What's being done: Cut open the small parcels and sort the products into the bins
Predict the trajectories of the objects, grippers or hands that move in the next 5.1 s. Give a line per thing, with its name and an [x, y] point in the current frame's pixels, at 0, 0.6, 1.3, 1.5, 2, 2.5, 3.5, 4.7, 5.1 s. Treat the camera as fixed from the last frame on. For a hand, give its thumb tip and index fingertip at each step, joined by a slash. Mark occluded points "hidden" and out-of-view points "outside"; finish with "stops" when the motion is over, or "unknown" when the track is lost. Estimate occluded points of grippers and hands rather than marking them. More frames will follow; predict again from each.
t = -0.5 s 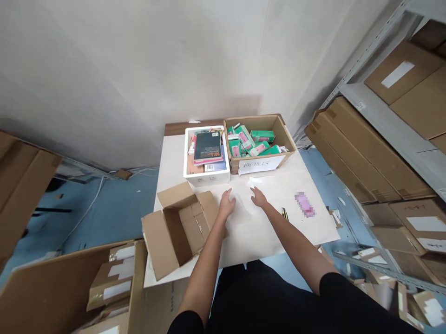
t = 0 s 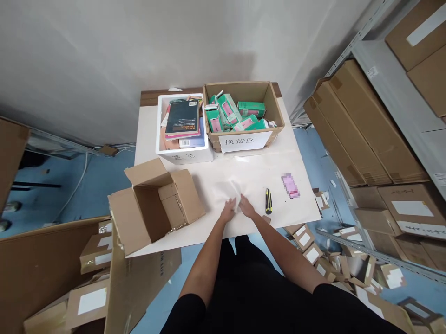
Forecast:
open cardboard box: [157, 205] [161, 204] [176, 204] [192, 201] [316, 214] [410, 312] hidden hidden hidden
translucent wrapping sheet: [230, 193] [204, 180] [179, 211] [194, 210] [303, 217] [388, 303] hidden hidden hidden
small taped parcel with white labels: [89, 303] [89, 303] [89, 303] [89, 303] [89, 303] [89, 303] [89, 303] [98, 306] [99, 305]
left hand: [235, 212]/[236, 200] [173, 223]/[175, 213] [166, 243]/[171, 243] [176, 247]/[181, 248] [291, 255]/[294, 255] [384, 308]/[402, 314] [205, 271]/[207, 255] [123, 308]/[114, 301] [115, 312]/[103, 311]
right hand: [238, 203]/[237, 198] [194, 196]/[197, 194] [189, 235]/[188, 225] [205, 232]/[205, 229] [311, 260]/[309, 255] outside [235, 253]/[229, 241] [109, 292]/[97, 295] [115, 292]/[101, 293]

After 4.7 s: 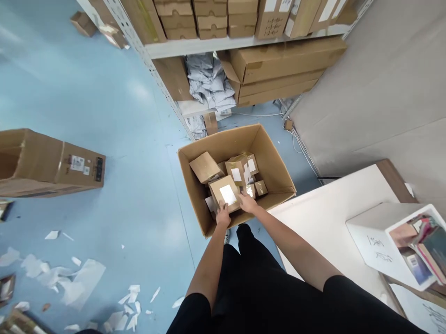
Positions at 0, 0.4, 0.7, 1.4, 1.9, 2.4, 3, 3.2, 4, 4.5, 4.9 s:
small taped parcel with white labels: [226, 194] [224, 193] [225, 194] [264, 200] [351, 263] [341, 271] [352, 277] [343, 267] [339, 280] [346, 286] [347, 294]
yellow and black utility knife: outside outside outside outside outside outside outside outside [382, 326] [359, 298] [348, 317]
left hand: [229, 217]/[228, 203] [226, 211]/[223, 199] [221, 204]/[219, 196] [248, 215]/[252, 206] [335, 272]/[341, 268] [333, 284]/[340, 280] [352, 293]/[363, 292] [349, 275]/[367, 266] [341, 296]/[355, 275] [345, 303]/[357, 279] [343, 304]/[358, 284]
right hand: [242, 204]/[236, 193] [238, 205]/[234, 192] [235, 198]/[231, 190] [274, 223]/[272, 210] [350, 297]/[360, 286] [334, 303]/[346, 290] [338, 307]/[350, 297] outside [376, 329]/[381, 325] [355, 302]/[363, 290] [348, 328]/[348, 312]

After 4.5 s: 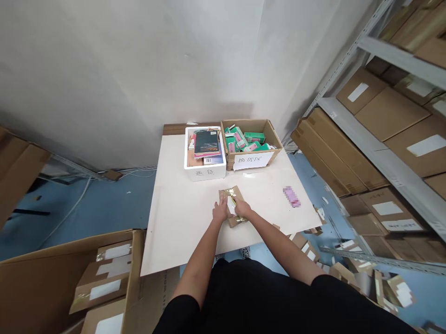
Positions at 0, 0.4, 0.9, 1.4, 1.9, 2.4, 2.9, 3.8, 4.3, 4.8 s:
small taped parcel with white labels: [233, 205] [236, 208] [237, 211] [238, 211] [244, 204] stops
yellow and black utility knife: [236, 203] [242, 221] [262, 219] [251, 205] [257, 181] [265, 205] [261, 210] [261, 185] [263, 185] [265, 202]
left hand: [237, 217]/[228, 197] [237, 218]/[230, 198] [231, 216]/[230, 200] [227, 222]/[231, 205] [244, 216]/[239, 208] [250, 211]/[244, 202] [252, 212]/[245, 202] [237, 215]/[239, 205] [248, 218]/[247, 209] [252, 215]/[249, 206]
right hand: [236, 210]/[233, 198] [244, 227]/[241, 217] [260, 226]/[263, 214] [245, 210]/[253, 200] [254, 187]/[258, 176] [268, 209]/[265, 200] [265, 219]/[262, 206] [256, 191]/[264, 181] [260, 190]/[266, 182] [268, 208]/[264, 199]

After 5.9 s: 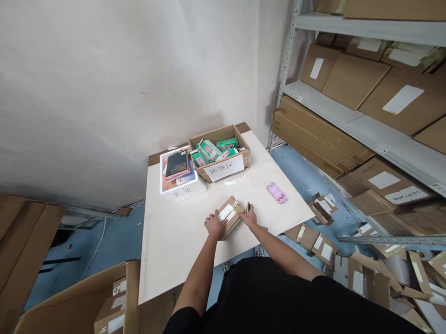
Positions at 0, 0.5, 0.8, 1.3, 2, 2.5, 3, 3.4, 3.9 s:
small taped parcel with white labels: [228, 216] [233, 216] [233, 218] [228, 225] [208, 227] [195, 234] [196, 218] [201, 218] [202, 219]
yellow and black utility knife: [248, 208] [248, 203] [248, 205] [243, 210] [221, 215] [208, 230] [208, 231] [205, 210] [202, 212]
left hand: [226, 219]/[217, 211] [230, 217]/[219, 213] [228, 217]/[221, 215] [222, 223]/[222, 226] [210, 232]/[204, 222] [193, 240]/[194, 237] [197, 232]/[192, 226] [200, 230]/[197, 211] [201, 229]/[197, 213]
right hand: [240, 213]/[250, 204] [242, 208]/[249, 198] [242, 207]/[248, 203] [237, 210]/[241, 211] [215, 214]/[215, 219] [203, 227]/[206, 229] [203, 223]/[207, 225] [202, 212]/[206, 212] [197, 222]/[203, 214]

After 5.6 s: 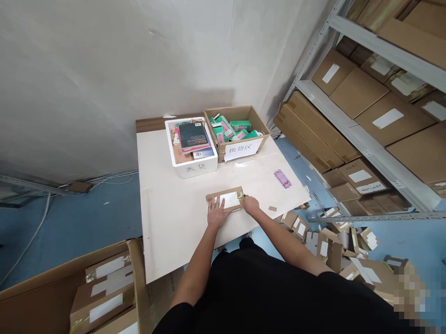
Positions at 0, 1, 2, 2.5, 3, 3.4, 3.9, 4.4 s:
yellow and black utility knife: hidden hidden [245, 187] [240, 198] [239, 204] [255, 211] [256, 192] [256, 192]
left hand: [231, 210]/[224, 198] [224, 203]/[221, 192] [219, 210]/[219, 203] [226, 212]/[224, 202] [227, 212]/[224, 202] [220, 208]/[219, 198] [220, 205]/[211, 197] [222, 206]/[215, 198]

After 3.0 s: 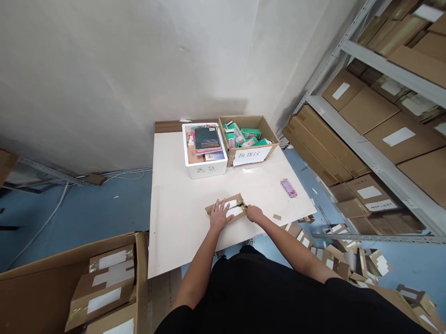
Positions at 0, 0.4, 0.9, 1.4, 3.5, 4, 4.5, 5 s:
yellow and black utility knife: [244, 208] [260, 217] [261, 198] stops
green product pack in translucent wrap: hidden hidden hidden hidden [231, 208] [231, 208] [233, 207] [221, 206]
left hand: [232, 215]/[230, 204] [226, 210]/[225, 200] [225, 207]/[218, 199] [228, 208]/[221, 200] [223, 209]/[224, 208] [224, 209]/[224, 208] [219, 211]/[216, 202] [212, 220]/[208, 205]
right hand: [246, 216]/[249, 213] [258, 211]/[259, 216] [252, 205]/[257, 202] unknown

